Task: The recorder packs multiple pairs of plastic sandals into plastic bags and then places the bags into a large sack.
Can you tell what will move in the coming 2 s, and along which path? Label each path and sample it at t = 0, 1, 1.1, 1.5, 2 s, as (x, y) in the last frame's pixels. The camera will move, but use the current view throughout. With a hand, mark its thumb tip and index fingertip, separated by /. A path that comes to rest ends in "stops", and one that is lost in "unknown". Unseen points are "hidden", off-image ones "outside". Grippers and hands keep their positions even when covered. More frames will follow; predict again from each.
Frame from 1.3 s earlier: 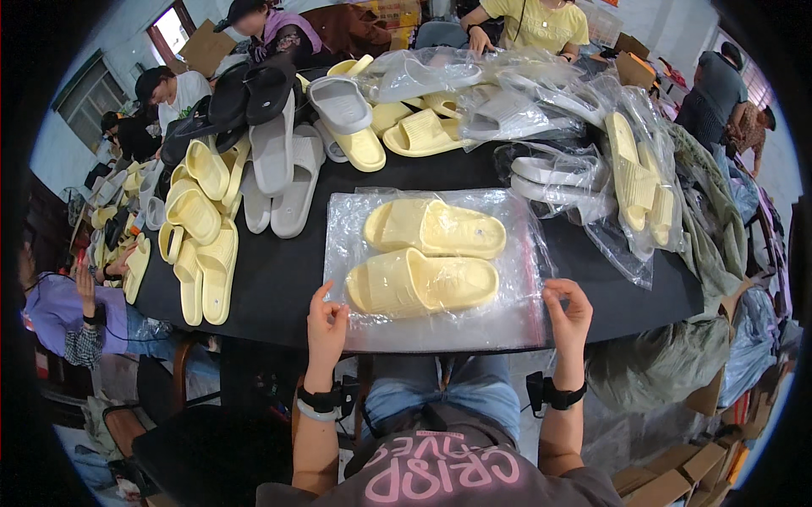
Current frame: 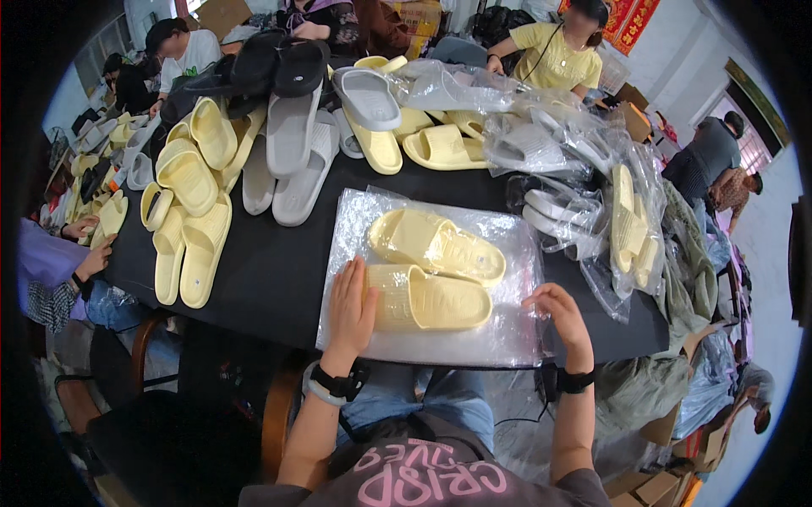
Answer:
pair of yellow slide sandals: (429, 270) (496, 292) (525, 306) (593, 319) (448, 298)
left hand: (372, 289)/(357, 260) (385, 294)/(362, 263) (389, 298)/(363, 263) (376, 305)/(365, 273) (377, 309)/(361, 276)
right hand: (540, 302)/(536, 292) (513, 318)/(504, 305) (543, 333)/(537, 321) (595, 351)/(594, 339) (445, 333)/(448, 303)

